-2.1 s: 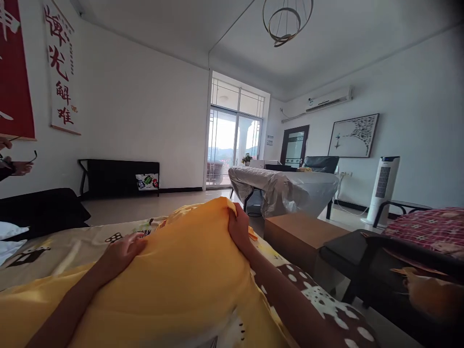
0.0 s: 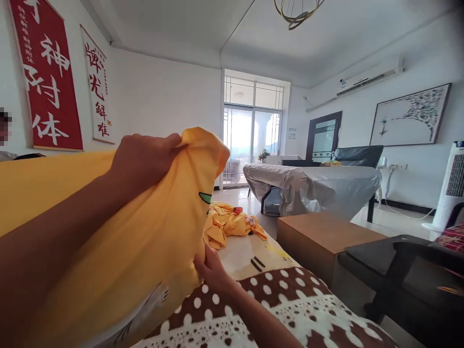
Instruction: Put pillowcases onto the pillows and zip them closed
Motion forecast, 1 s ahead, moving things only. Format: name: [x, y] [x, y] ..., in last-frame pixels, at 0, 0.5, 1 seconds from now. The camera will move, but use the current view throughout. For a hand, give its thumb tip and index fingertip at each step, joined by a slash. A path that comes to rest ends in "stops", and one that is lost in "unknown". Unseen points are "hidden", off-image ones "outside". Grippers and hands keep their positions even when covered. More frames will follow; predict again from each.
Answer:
pillow in yellow pillowcase: [123, 246] [120, 264] [124, 270]
left hand: [180, 149]/[168, 156] [171, 176]/[156, 188] [180, 183]/[168, 196]
right hand: [191, 260]/[187, 251] [213, 283]/[216, 286] unknown

